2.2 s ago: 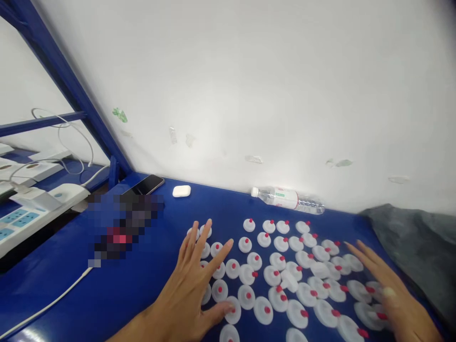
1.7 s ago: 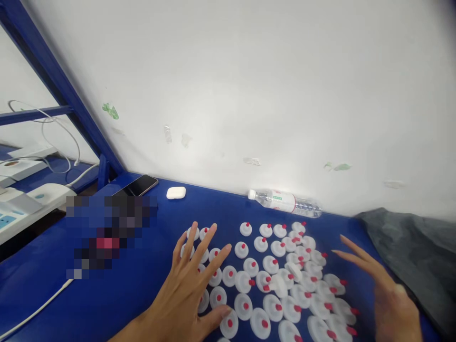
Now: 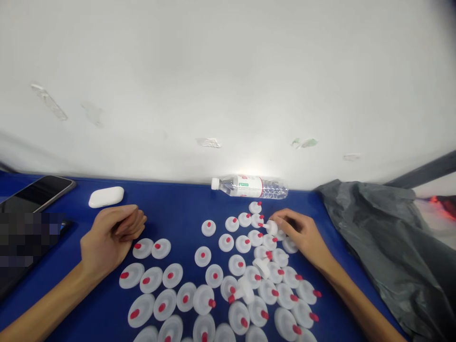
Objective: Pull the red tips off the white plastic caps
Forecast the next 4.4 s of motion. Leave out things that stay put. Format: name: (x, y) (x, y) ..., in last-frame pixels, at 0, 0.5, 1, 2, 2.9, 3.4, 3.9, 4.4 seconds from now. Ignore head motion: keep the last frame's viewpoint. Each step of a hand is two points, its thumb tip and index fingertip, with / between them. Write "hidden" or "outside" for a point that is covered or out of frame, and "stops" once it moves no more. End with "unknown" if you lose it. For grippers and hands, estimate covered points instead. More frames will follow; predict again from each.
left hand: (138, 207)/(116, 235) (139, 204)/(119, 233) (141, 206)/(118, 234) (130, 213)/(126, 237) (144, 204)/(151, 205) (135, 202)/(144, 203) (142, 206)/(147, 185) (137, 200)/(143, 207)
right hand: (275, 216)/(271, 222) (271, 221)/(270, 221) (277, 219)/(269, 215) (312, 209)/(318, 230) (308, 210)/(324, 235) (307, 211)/(327, 238) (311, 209)/(319, 193) (314, 230)/(309, 232)

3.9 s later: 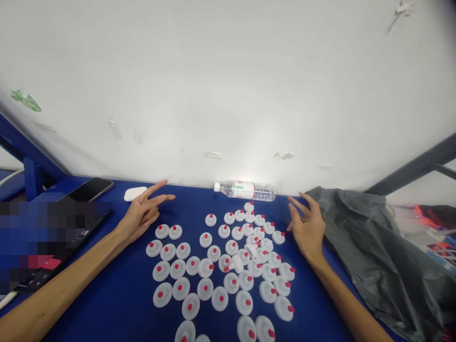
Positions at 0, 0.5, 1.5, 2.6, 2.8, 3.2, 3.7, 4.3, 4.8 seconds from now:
left hand: (165, 198)/(168, 185) (159, 196)/(163, 202) (162, 196)/(160, 195) (158, 205)/(161, 211) (161, 205)/(165, 208) (162, 204)/(166, 206) (161, 205)/(163, 210) (162, 201)/(164, 207) (170, 198)/(171, 202)
right hand: (291, 206)/(299, 195) (295, 224)/(291, 226) (298, 219)/(290, 210) (295, 228)/(294, 227) (295, 228)/(293, 227) (293, 226)/(290, 225) (292, 225)/(287, 225) (286, 215)/(285, 222) (280, 206)/(284, 211)

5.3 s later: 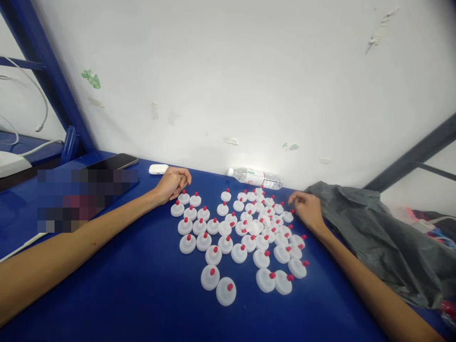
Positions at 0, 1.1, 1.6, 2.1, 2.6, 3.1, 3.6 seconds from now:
right hand: (285, 195)/(289, 200) (278, 198)/(282, 203) (292, 211)/(280, 201) (291, 212)/(278, 203) (289, 212)/(277, 207) stops

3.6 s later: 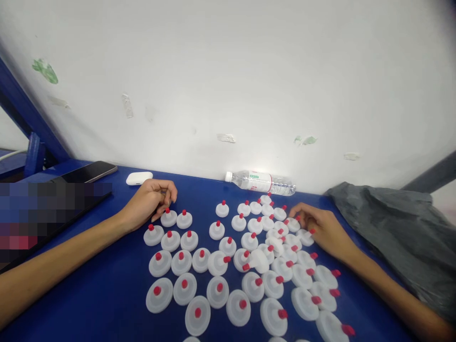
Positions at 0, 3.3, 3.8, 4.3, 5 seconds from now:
white plastic cap: (169, 218) (169, 218) (169, 218) (169, 218) (184, 212)
small red tip: (167, 210) (167, 210) (167, 210) (167, 210) (184, 203)
left hand: (178, 196)/(172, 199) (174, 202)/(175, 202) (166, 209)/(175, 204) (166, 208)/(175, 203) (181, 204)/(187, 203)

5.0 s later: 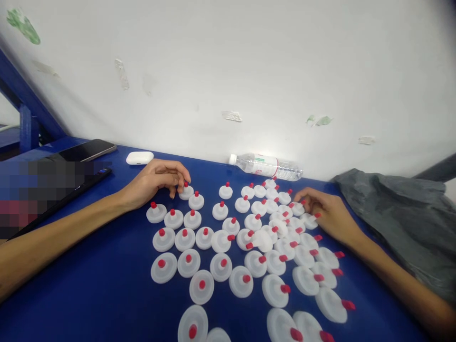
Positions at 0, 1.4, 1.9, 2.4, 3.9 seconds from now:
white plastic cap: (186, 192) (179, 179) (167, 174) (157, 164) (215, 298)
left hand: (183, 184)/(189, 183) (190, 169)/(186, 174) (180, 154)/(179, 165) (166, 144)/(170, 155) (205, 292)/(191, 314)
right hand: (313, 210)/(296, 205) (311, 213)/(296, 205) (344, 184)/(342, 173) unknown

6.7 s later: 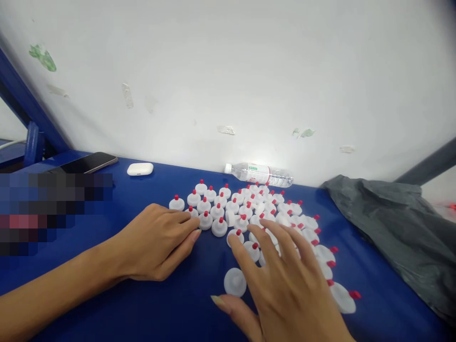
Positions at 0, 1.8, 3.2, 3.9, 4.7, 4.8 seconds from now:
white plastic cap: (235, 238) (215, 328) (214, 323) stops
white plastic cap: (252, 251) (252, 251) (241, 252) (230, 289) (248, 251) (250, 246)
left hand: (194, 231)/(188, 244) (188, 247)/(177, 261) (192, 248)/(178, 261) (216, 296)/(210, 285) (202, 243)/(183, 281) (189, 222)/(166, 257)
right hand: (220, 288)/(229, 239) (210, 312)/(204, 322) (246, 243)/(250, 253) (227, 280)/(227, 275) unknown

